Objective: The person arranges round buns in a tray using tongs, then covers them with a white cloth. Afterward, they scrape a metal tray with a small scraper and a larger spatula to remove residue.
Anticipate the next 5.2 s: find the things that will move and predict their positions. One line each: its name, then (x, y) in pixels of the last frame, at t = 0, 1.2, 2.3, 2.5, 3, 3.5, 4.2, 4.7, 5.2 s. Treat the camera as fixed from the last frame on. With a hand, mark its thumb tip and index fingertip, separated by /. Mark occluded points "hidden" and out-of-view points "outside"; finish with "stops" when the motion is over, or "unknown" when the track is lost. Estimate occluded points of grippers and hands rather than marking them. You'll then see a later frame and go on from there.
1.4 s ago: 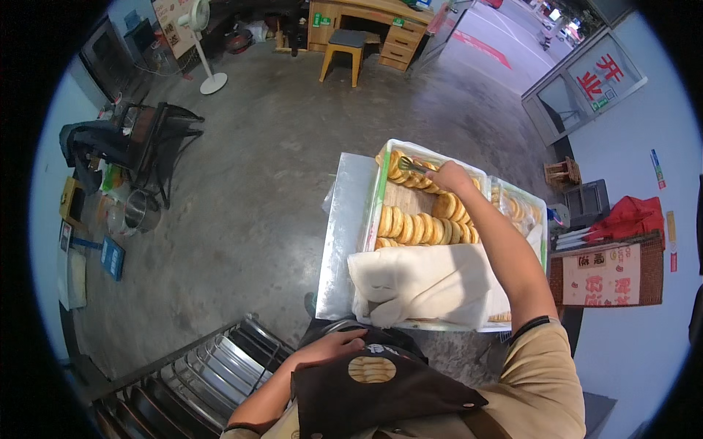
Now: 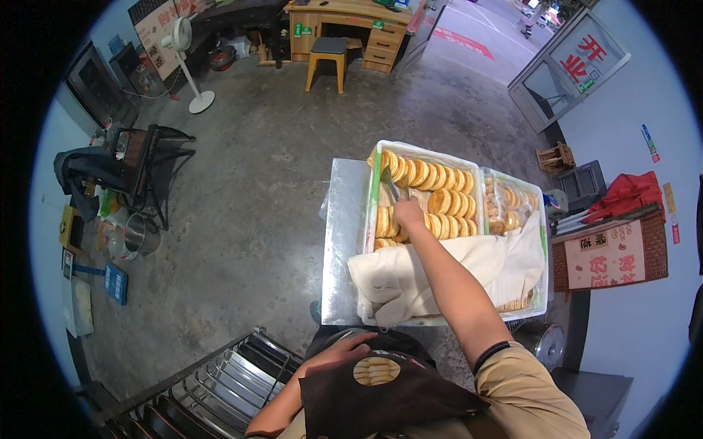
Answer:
metal tongs: (392, 188) (438, 202) (399, 184) (412, 190) (406, 236) (400, 243) (390, 238) (390, 202) (389, 206)
bunch of round golden buns: (386, 222) (386, 222) (386, 222) (386, 222) (386, 222) (386, 222) (387, 216) (390, 193) (390, 195)
left hand: (371, 346)/(377, 338) (368, 342)/(373, 333) (386, 353)/(384, 336) (384, 349)/(384, 335) (365, 286)/(346, 278) (371, 285)/(367, 275) (371, 285)/(367, 278) (369, 285)/(364, 277) (365, 285)/(357, 278)
right hand: (400, 195)/(411, 197) (439, 217)/(449, 216) (410, 190)/(415, 183) (424, 201)/(428, 197) (413, 251)/(422, 247) (403, 259)/(420, 253) (387, 242)/(400, 244) (394, 212)/(403, 217) (396, 215)/(403, 220)

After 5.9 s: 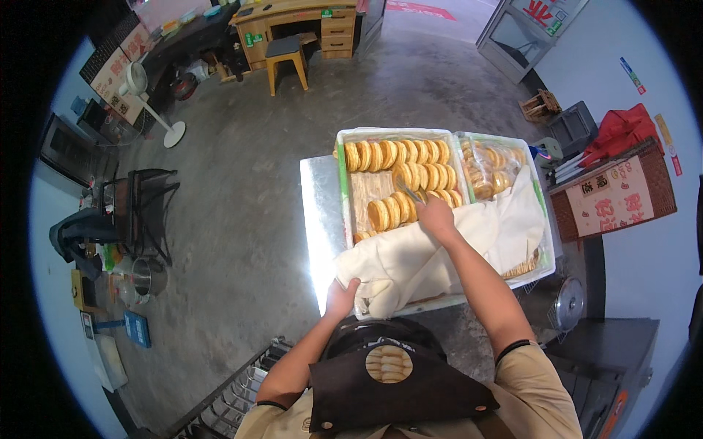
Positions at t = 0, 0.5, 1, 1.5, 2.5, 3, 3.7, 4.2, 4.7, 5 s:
metal tongs: (411, 192) (419, 187) (423, 185) (404, 227) (382, 197) (405, 196) (419, 222) (411, 226) (386, 218) (373, 197)
bunch of round golden buns: (383, 214) (383, 214) (383, 214) (383, 214) (377, 184) (385, 181) stops
bunch of round golden buns: (406, 207) (406, 207) (406, 207) (406, 207) (406, 207) (406, 207) (406, 207) (396, 213) (368, 205) (365, 183)
right hand: (417, 202)/(425, 201) (424, 202)/(436, 197) (425, 203)/(435, 188) (413, 247)/(424, 229) (393, 203)/(402, 203) (413, 211)/(425, 205) (428, 231)/(438, 225) (421, 238)/(427, 227) (400, 228)/(403, 214) (380, 207)/(388, 204)

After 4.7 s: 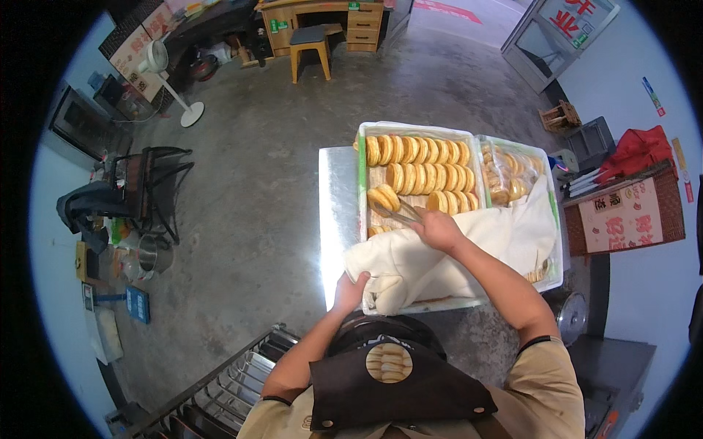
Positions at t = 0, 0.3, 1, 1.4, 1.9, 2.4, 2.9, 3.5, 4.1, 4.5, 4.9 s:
metal tongs: (400, 214) (389, 193) (397, 214) (400, 189) (454, 205) (456, 207) (479, 270) (406, 266) (398, 267) (395, 268) (397, 248)
white cloth: (448, 257) (452, 254) (448, 256) (449, 257) (453, 259) (465, 265) (468, 280) (467, 278) (475, 277) stops
bunch of round golden buns: (383, 200) (382, 177) stops
bunch of round golden buns: hidden hidden hidden hidden hidden (383, 242) (383, 242) (383, 242) (383, 242) (383, 243) (388, 223)
left hand: (366, 273)/(360, 266) (366, 273)/(360, 265) (365, 273)/(360, 266) (365, 274)/(359, 269) (361, 277)/(352, 270) (386, 310)/(401, 296) (376, 306)/(387, 285) (382, 328)/(394, 295) (336, 315)/(354, 290) (326, 301)/(341, 283) (326, 299)/(336, 284)
right hand: (413, 225)/(417, 211) (395, 203)/(403, 200) (417, 224)/(414, 209) (419, 191)/(411, 179) (471, 223)/(470, 209) (476, 232)/(477, 220) (491, 295)/(495, 290) (411, 293)/(431, 291) (400, 283)/(422, 285) (395, 279)/(412, 285) (403, 269)/(417, 273)

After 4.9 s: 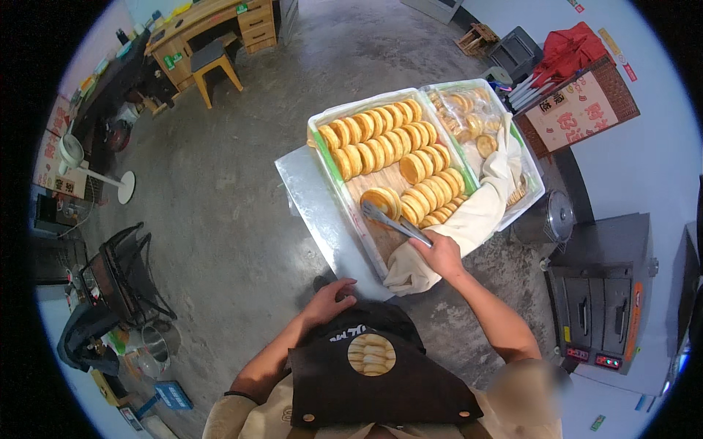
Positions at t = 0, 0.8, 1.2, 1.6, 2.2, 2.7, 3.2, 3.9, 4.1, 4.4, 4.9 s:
metal tongs: (397, 224) (428, 196) (414, 219) (413, 227) (394, 205) (409, 202) (433, 220) (467, 239) (462, 238) (457, 234) (448, 237)
white cloth: (475, 219) (475, 219) (475, 219) (475, 219) (475, 219) (475, 219) (475, 219) (482, 220) (483, 217) (484, 213) (487, 213)
bunch of round golden buns: (380, 204) (403, 176) stops
bunch of round golden buns: (412, 209) (412, 209) (393, 214) (395, 219) (376, 192) (385, 184) stops
left hand: (354, 301)/(354, 282) (348, 296)/(350, 285) (347, 295)/(349, 284) (346, 293)/(348, 283) (341, 295)/(344, 287) (341, 293)/(344, 285) (356, 287)/(359, 277) (448, 286)/(453, 269) (449, 287)/(453, 269) (448, 287)/(452, 268) (447, 288)/(452, 262)
right hand: (412, 241)/(424, 238) (438, 214)/(457, 212) (424, 235)/(442, 231) (423, 238)/(443, 237) (406, 220)/(423, 218) (421, 216)/(439, 217) (442, 242)/(452, 238) (477, 259)/(492, 259) (471, 253)/(489, 252) (465, 249)/(485, 247) (453, 246)/(469, 242)

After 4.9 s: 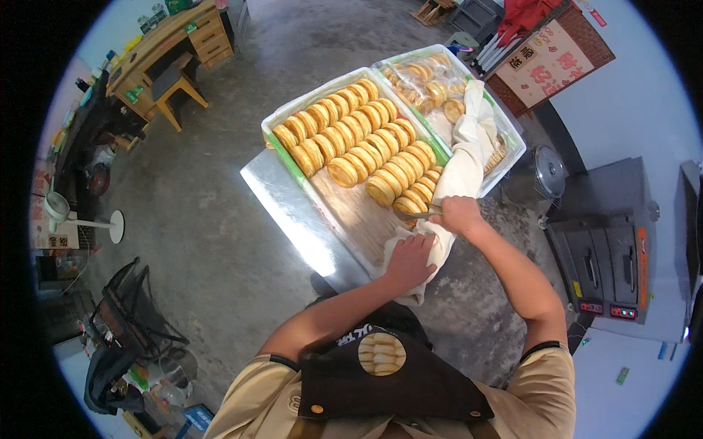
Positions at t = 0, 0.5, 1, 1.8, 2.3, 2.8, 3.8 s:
metal tongs: (424, 213) (404, 222) (341, 182) (421, 201) (440, 196) (431, 204) (377, 195)
bunch of round golden buns: (411, 205) (382, 225) (326, 181) stops
bunch of round golden buns: (426, 187) (426, 187) (426, 187) (426, 187) (427, 193) (420, 198) (363, 199)
left hand: (432, 266)/(432, 238) (426, 274)/(434, 247) (427, 272)/(432, 244) (420, 270)/(419, 240) (441, 267)/(451, 256) (432, 269)/(441, 255) (429, 268)/(436, 254)
right hand: (431, 221)/(448, 214) (421, 226)/(432, 213) (351, 191)/(373, 186) (438, 219)/(456, 212) (454, 208)/(473, 206) (440, 210)/(458, 202) (389, 202)/(410, 193)

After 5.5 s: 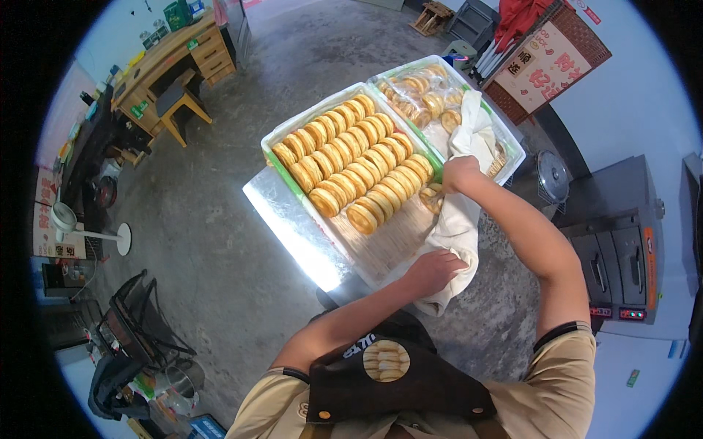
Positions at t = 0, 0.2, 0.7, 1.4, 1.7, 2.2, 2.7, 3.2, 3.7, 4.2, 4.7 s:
metal tongs: (438, 196) (440, 200) (428, 216) (357, 225) (368, 214) (388, 230) (400, 218) (386, 219) (386, 210) (372, 181) (372, 188)
white cloth: (460, 209) (460, 211) (457, 214) (459, 192) (457, 182) (457, 194) (456, 186) (451, 197) (451, 194) (443, 188) (436, 194)
bunch of round golden buns: (433, 198) (432, 198) (415, 223) (345, 225) stops
left hand: (453, 275)/(463, 266) (450, 276)/(460, 267) (450, 276)/(460, 265) (444, 276)/(455, 264) (436, 274)/(446, 263) (420, 271)/(427, 259) (411, 270)/(415, 256) (385, 256)/(381, 247) (381, 249)/(366, 245) (349, 235)/(344, 238) (360, 245)/(351, 244)
right hand: (449, 188)/(454, 179) (447, 196)/(456, 187) (441, 210)/(454, 196) (369, 221)/(391, 211) (387, 218)/(408, 206) (392, 235)/(403, 224) (423, 217)/(427, 216) (404, 237)/(412, 232) (398, 229)/(404, 227) (387, 207)/(387, 215) (403, 209)/(402, 215)

